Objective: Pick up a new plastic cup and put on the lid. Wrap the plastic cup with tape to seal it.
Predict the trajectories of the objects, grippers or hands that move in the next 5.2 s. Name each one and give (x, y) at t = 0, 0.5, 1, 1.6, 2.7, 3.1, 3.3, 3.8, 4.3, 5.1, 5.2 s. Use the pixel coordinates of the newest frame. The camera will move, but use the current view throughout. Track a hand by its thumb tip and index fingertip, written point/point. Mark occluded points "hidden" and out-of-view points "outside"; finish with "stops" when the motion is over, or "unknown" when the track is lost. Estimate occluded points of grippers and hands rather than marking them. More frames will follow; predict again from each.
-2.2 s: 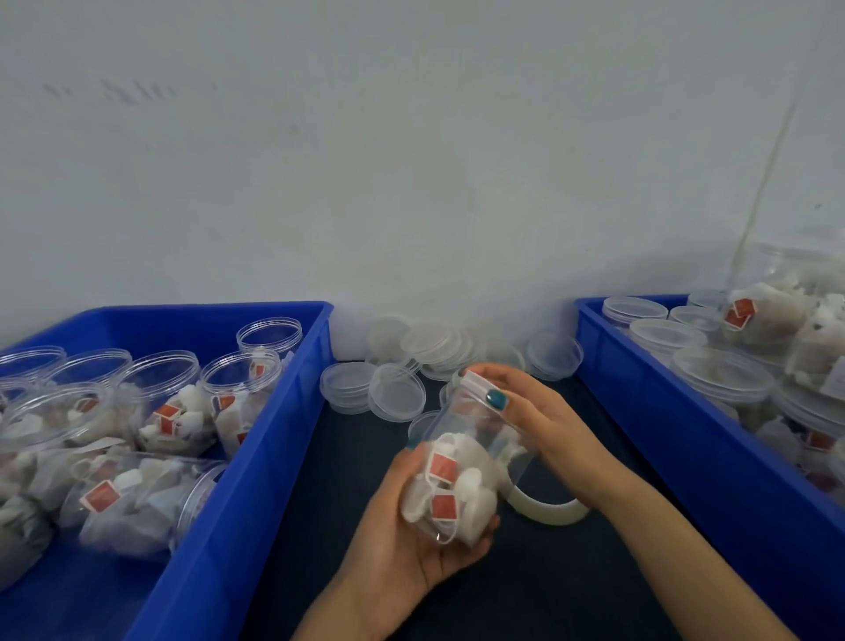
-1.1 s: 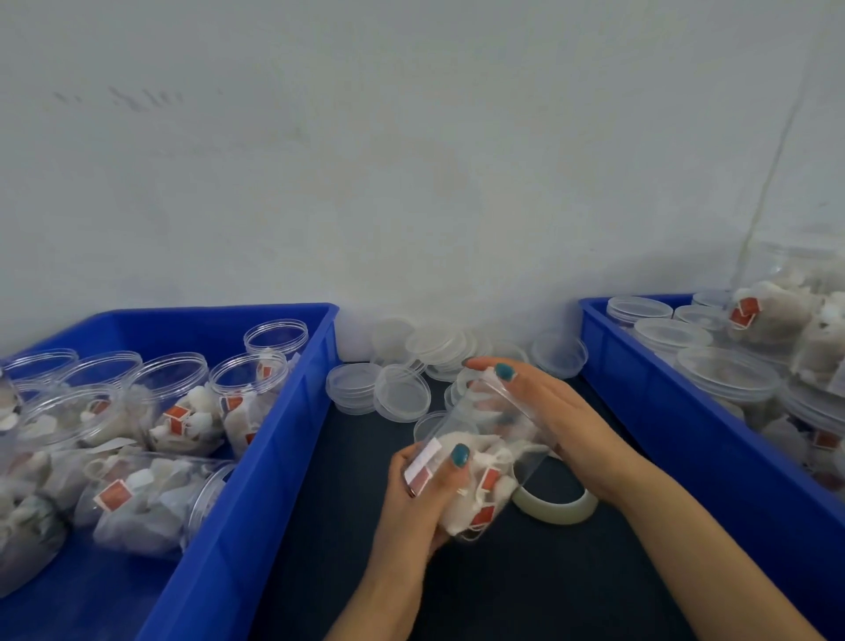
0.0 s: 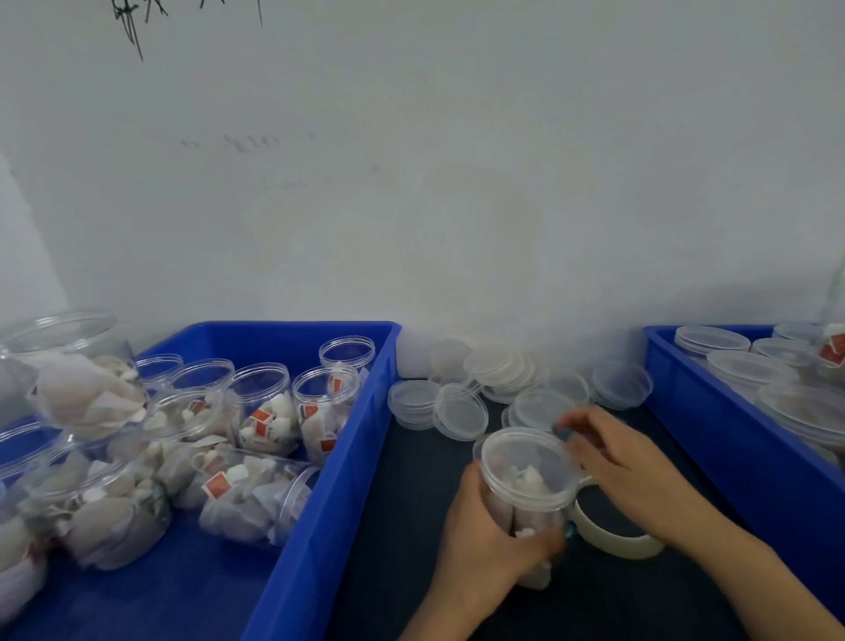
roll of clear tape: (615, 521) (615, 517) (636, 474) (629, 495) (641, 479) (661, 483) (680, 477) (674, 485) (678, 492) (674, 496) (674, 500)
left hand: (573, 548)/(519, 464) (589, 538)/(494, 419) (612, 527)/(611, 453) (586, 503)/(587, 494) (600, 511)/(573, 514) (574, 523)/(550, 523) (532, 540)/(512, 537) (486, 523)/(474, 520) (485, 513)/(476, 519) (494, 510)/(479, 482) (493, 512)/(478, 483)
right hand: (558, 433)/(548, 432) (594, 548)/(609, 550) (644, 508)/(621, 483) (620, 534)/(599, 504) (613, 521)/(606, 493) (623, 520)/(634, 505) (631, 505)/(651, 499) (598, 492)/(648, 507) (597, 488)/(645, 503) stops

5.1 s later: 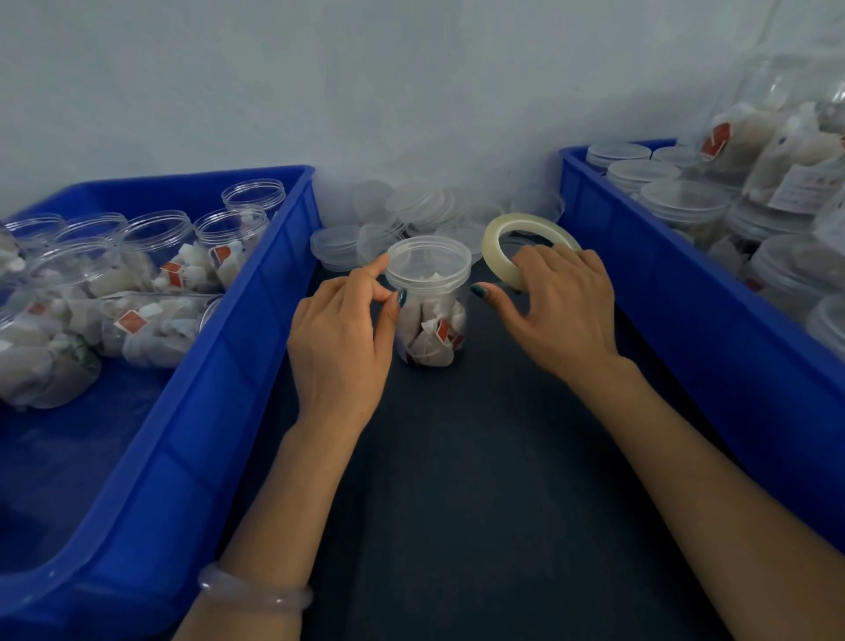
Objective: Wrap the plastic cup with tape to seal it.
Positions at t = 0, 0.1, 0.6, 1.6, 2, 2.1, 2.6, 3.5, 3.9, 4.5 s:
clear lidded plastic cup of tea bags: (430, 303) (430, 303) (430, 303) (439, 321) (443, 326) (443, 327) (444, 327) (447, 336) stops
roll of clear tape: (531, 251) (530, 254) (516, 250) (521, 245) (513, 259) (511, 260) (512, 267) (519, 279) (521, 260) (517, 271)
left hand: (391, 298)/(380, 281) (389, 299)/(379, 282) (395, 279)/(376, 278) (477, 246)/(455, 233) (476, 271)/(467, 244) (479, 273)/(469, 246) (489, 308)/(483, 251) (516, 287)/(500, 280) (498, 295)/(514, 277) (508, 289)/(476, 244)
right hand: (483, 274)/(522, 283) (483, 274)/(522, 282) (476, 270)/(512, 280) (496, 274)/(526, 283) (492, 281)/(528, 297) (489, 278)/(522, 297) (496, 282)/(494, 292) (497, 293)/(512, 311) (514, 281)/(535, 303) (503, 284)/(509, 302)

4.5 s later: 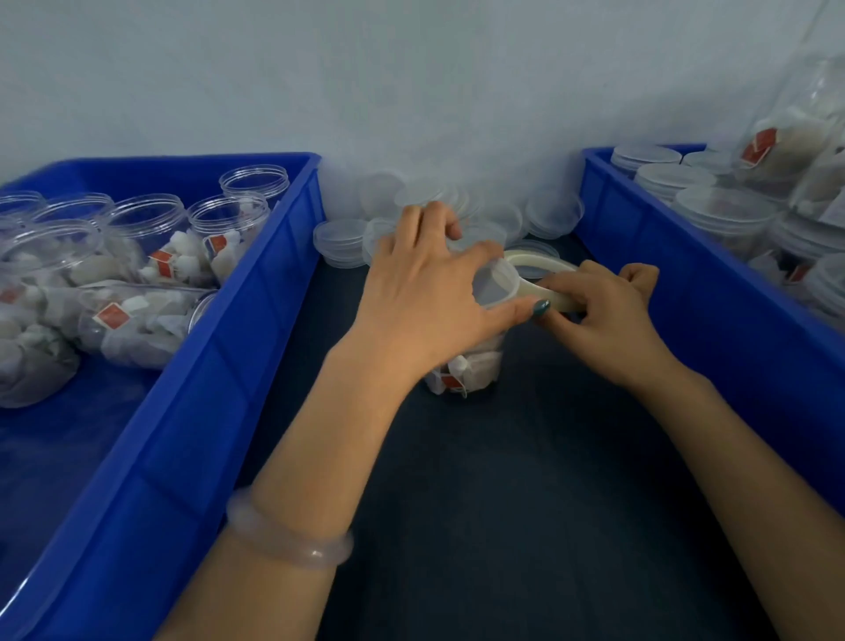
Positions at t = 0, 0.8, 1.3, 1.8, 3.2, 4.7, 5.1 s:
roll of clear tape: (544, 279) (544, 265) (544, 262) (543, 274) (533, 262) stops
left hand: (539, 299)/(499, 246) (533, 292)/(507, 251) (524, 307)/(533, 268) (532, 313)/(533, 279) (520, 313)/(520, 290) (530, 318)/(490, 257) (513, 308)/(491, 259)
right hand: (530, 292)/(530, 311) (545, 286)/(534, 312) (530, 282)/(560, 306) (533, 291)/(526, 301) (518, 296)/(543, 323) (530, 285)/(545, 305) (529, 289)/(532, 295)

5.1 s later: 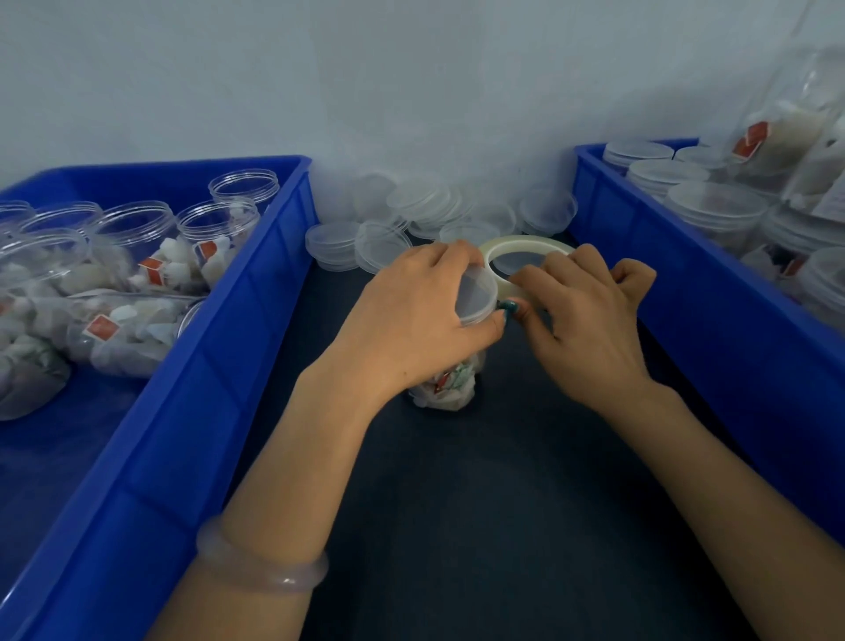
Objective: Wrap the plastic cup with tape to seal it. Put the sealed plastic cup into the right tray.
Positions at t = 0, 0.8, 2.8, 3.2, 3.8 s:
clear lidded plastic cup of tea bags: (450, 359) (456, 356) hidden hidden outside
roll of clear tape: (526, 267) (524, 243) (540, 329) stops
right hand: (520, 291)/(523, 297) (519, 278)/(514, 276) unknown

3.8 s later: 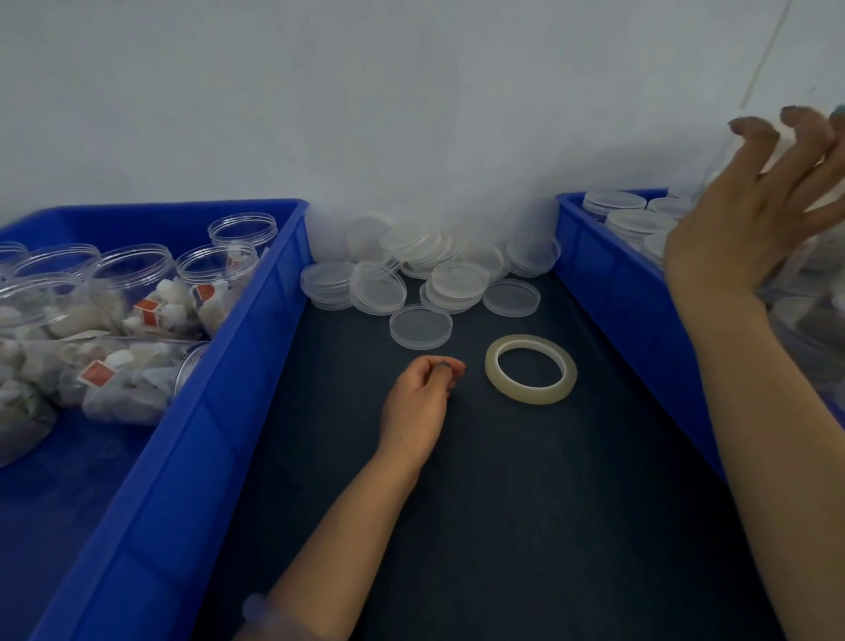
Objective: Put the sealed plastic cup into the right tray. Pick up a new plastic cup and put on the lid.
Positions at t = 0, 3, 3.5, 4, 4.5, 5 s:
clear plastic cup of tea bags: (133, 381) hidden hidden (371, 336) (436, 364) (441, 364)
translucent round plastic lid: (420, 326) (420, 326) (420, 326) (405, 302) (390, 276) (373, 250)

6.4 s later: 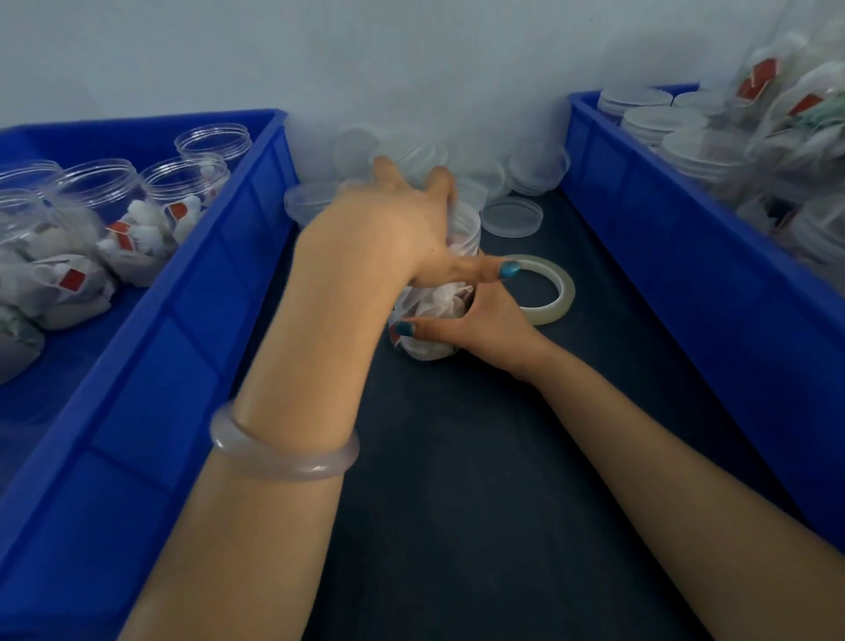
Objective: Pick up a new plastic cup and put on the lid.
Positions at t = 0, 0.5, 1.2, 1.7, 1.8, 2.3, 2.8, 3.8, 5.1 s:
roll of clear tape: (531, 288) (531, 288) (531, 288) (531, 288) (531, 288) (531, 288) (531, 288) (531, 288) (519, 274)
translucent round plastic lid: (452, 225) (456, 228) (456, 221) (446, 239) (452, 238) (446, 232) (447, 235) (443, 238) (439, 249)
left hand: (514, 269)/(437, 197) (515, 270)/(444, 183) (494, 225)/(406, 178) (445, 305)/(486, 226) (478, 307)/(490, 241) (499, 240)/(423, 211) (478, 273)/(468, 212) (487, 259)/(471, 203) (477, 285)/(466, 208)
right hand: (405, 326)/(430, 262) (412, 329)/(432, 265) (412, 329)/(439, 255) (412, 328)/(437, 247) (409, 329)/(435, 246) (408, 331)/(436, 261) (406, 328)/(433, 250) (405, 330)/(434, 249) (497, 285)/(511, 285)

